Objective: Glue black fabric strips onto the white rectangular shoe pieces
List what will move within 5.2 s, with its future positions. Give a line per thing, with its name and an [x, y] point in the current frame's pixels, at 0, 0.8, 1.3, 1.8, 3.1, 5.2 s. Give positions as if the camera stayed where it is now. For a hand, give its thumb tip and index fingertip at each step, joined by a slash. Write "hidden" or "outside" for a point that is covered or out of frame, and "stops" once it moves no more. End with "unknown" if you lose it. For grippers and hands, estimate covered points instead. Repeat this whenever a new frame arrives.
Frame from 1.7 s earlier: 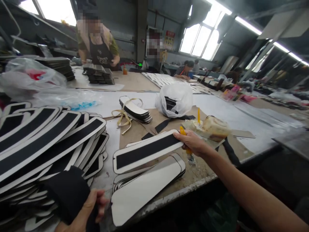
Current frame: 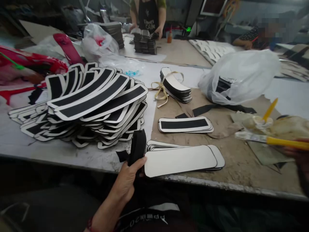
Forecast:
yellow-handled glue brush: [275, 141] [203, 166] [233, 169] [221, 177] [198, 186] [193, 201]
bundle of black fabric strips: [137, 151] [137, 156] [138, 155] [139, 154] [138, 157] [98, 210]
left hand: [148, 156]/[147, 159] [147, 163]/[145, 164] [150, 163]/[146, 164] [148, 162]/[145, 159] [148, 163]/[147, 160] [114, 220]/[126, 221]
right hand: [295, 142]/[281, 142] [207, 163]/[205, 163] [234, 168]/[230, 164] [220, 177]/[213, 167] [205, 187]/[198, 179] [195, 167]/[189, 167]

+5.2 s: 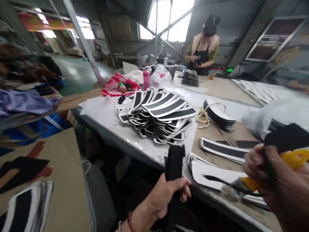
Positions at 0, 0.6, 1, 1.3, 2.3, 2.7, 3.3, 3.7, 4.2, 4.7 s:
yellow-handled glue brush: [258, 179] [226, 170] [216, 165] [214, 166] [274, 182] [263, 181] [260, 183] [262, 185] [262, 182] outside
bundle of black fabric strips: [175, 171] [186, 160] [186, 158] [187, 156] [187, 156] [188, 156] [188, 155] [187, 155] [187, 156] [183, 154]
black fabric strip: [275, 158] [225, 186] [222, 182] [221, 182] [227, 182] [220, 180] [218, 181] [218, 181] [218, 181] [222, 178]
left hand: [189, 178]/[192, 186] [200, 169]/[195, 170] [199, 168]/[194, 169] [201, 165]/[194, 168] [200, 167]/[193, 170] [202, 168]/[194, 169] [204, 169]/[193, 168] [203, 170]/[193, 169] [202, 170]/[193, 170] [198, 167]/[190, 164]
right hand: [263, 155]/[254, 159] [214, 172]/[227, 179] [207, 169]/[217, 173] [207, 169]/[215, 174] [255, 179]/[262, 188] [253, 177]/[256, 181] [253, 181]/[256, 183] [253, 181]/[256, 184] [254, 179]/[257, 179] [278, 179]/[284, 193]

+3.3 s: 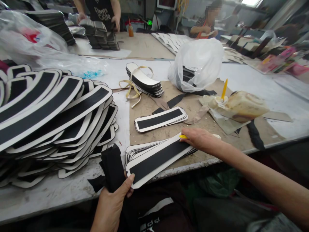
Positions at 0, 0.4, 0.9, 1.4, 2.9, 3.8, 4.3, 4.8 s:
yellow-handled glue brush: [186, 137] [187, 138] [187, 136] [215, 148] [209, 133] [198, 113] [174, 113] [165, 121]
bundle of black fabric strips: [113, 169] [113, 169] [112, 171] [104, 176] [105, 148] [119, 126] [128, 136] [128, 137]
white rectangular shoe piece: [160, 160] [160, 160] [160, 160] [159, 162] [161, 132] [162, 118] [157, 119] [158, 118]
black fabric strip: [160, 160] [160, 160] [161, 160] [160, 160] [161, 132] [163, 117] [156, 119] [158, 118]
left hand: [136, 175]/[129, 177] [136, 175]/[129, 177] [135, 176]/[129, 178] [127, 181]/[123, 176] [122, 140]/[122, 142] [134, 123]/[130, 125] [138, 120]/[134, 123] [137, 120]/[136, 123]
right hand: [182, 140]/[184, 138] [182, 139]/[185, 139] [182, 138]/[184, 135] [193, 133]/[199, 140] [190, 116]/[198, 124] [182, 103]/[190, 110] [166, 115]/[158, 113] [160, 123]/[147, 122]

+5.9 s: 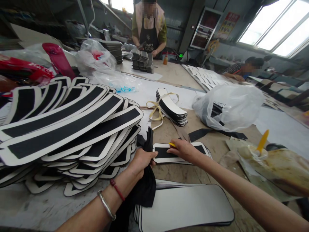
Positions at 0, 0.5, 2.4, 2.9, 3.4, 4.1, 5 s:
yellow-handled glue brush: [176, 146] [173, 144] [295, 162] [280, 158] outside outside outside
bundle of black fabric strips: [146, 171] [146, 170] hidden hidden [130, 206] [126, 207] [125, 208]
right hand: [168, 150]/[171, 149] [168, 148]/[171, 148] [299, 160]/[298, 158] [275, 157]/[273, 155] outside outside/[218, 225] outside

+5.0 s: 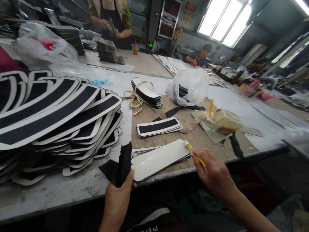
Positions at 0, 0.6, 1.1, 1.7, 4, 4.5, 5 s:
yellow-handled glue brush: [196, 155] [178, 172] [173, 167] [200, 158] [204, 187] [161, 154] [152, 154]
bundle of black fabric strips: [122, 168] [122, 169] [123, 169] [122, 168] hidden [115, 173] [122, 166]
black fabric strip: hidden hidden hidden hidden [196, 153] [169, 164] [164, 163]
left hand: [134, 171]/[132, 175] [135, 171]/[133, 178] [132, 171]/[133, 181] [133, 171]/[133, 182] unknown
right hand: [194, 158]/[190, 153] [179, 175]/[172, 169] [174, 168]/[171, 164] [200, 161]/[197, 155] [199, 150]/[191, 153] [152, 164]/[161, 164] [146, 165]/[153, 164]

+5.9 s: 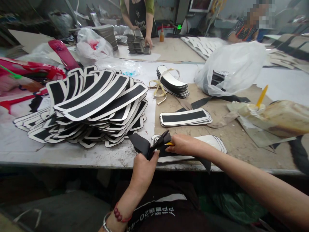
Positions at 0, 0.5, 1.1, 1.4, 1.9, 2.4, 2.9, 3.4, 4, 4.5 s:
yellow-handled glue brush: [171, 144] [219, 140] [213, 141] [213, 141] [212, 140] [231, 139] [239, 163] [238, 169] [237, 165] [237, 162]
bundle of black fabric strips: [154, 146] [147, 142] [148, 144] [148, 144] [148, 143] [147, 143] [139, 142] [137, 144] [138, 143] [140, 143]
black fabric strip: [186, 155] [186, 149] [183, 149] [184, 149] [183, 149] [184, 148] [186, 150] [185, 151] [185, 151] [186, 148]
left hand: [159, 150]/[157, 154] [158, 148]/[153, 153] [159, 149]/[153, 152] [159, 150]/[154, 151] [159, 150]/[153, 149] [159, 149]/[152, 146] [152, 151]/[149, 148] [149, 149]/[144, 146] [152, 148]/[148, 141] [157, 146]/[154, 145]
right hand: [167, 151]/[170, 150] [209, 141]/[214, 147] [207, 141]/[211, 142] [206, 142]/[211, 142] [205, 141]/[210, 142] [219, 137]/[222, 143] [217, 141]/[227, 152] [218, 148]/[225, 159] [219, 147]/[224, 154] [221, 142]/[227, 149]

